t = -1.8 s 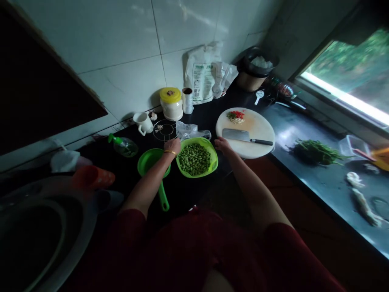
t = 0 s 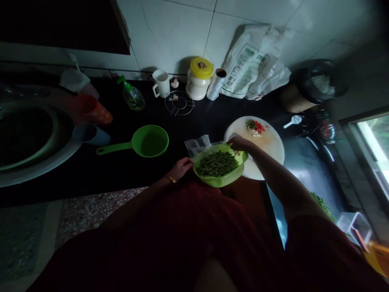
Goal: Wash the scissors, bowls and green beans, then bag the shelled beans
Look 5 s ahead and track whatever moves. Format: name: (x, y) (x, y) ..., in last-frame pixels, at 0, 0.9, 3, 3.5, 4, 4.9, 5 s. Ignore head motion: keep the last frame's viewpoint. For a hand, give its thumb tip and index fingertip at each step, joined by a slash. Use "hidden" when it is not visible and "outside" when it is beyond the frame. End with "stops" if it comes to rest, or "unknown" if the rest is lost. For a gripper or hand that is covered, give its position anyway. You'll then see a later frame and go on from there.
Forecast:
lime green plastic basket: (219, 165) hidden hidden (221, 109) stops
shelled green beans: (217, 164) hidden (203, 147) (204, 149) (205, 148) (203, 144) (204, 143)
left hand: (194, 165)/(193, 166) (194, 158)/(191, 159) (198, 158)/(197, 158) (170, 122)/(168, 120) (171, 131)/(173, 129) (201, 142)/(200, 145) (195, 147)/(189, 148)

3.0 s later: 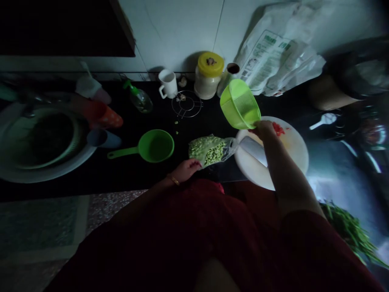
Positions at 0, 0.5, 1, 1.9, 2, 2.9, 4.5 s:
small clear plastic bag: (211, 151) (210, 152) (210, 152) (210, 149) (210, 148) (205, 158) (211, 164)
shelled green beans: (210, 152) (210, 154) (211, 153) (210, 149) (210, 148) (205, 157) (211, 166)
left hand: (202, 167)/(201, 167) (176, 125)/(175, 122) (177, 134)/(179, 132) (206, 149)/(205, 151) (199, 154)/(194, 155) (182, 153)/(179, 157) unknown

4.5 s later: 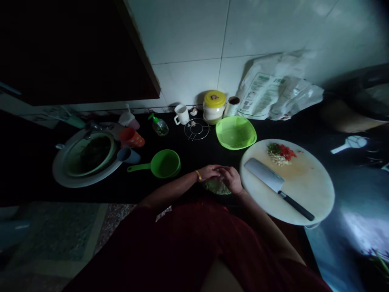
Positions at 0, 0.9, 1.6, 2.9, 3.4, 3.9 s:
small clear plastic bag: (217, 184) (219, 180) (222, 181) (224, 181) (225, 182) (211, 197)
shelled green beans: (217, 186) (219, 181) (221, 182) (224, 181) (226, 182) (211, 196)
right hand: (223, 174)/(217, 171) (226, 176)/(223, 178) (219, 176)/(221, 177) (242, 190)/(237, 181) (303, 187)/(294, 174) (298, 191)/(290, 188)

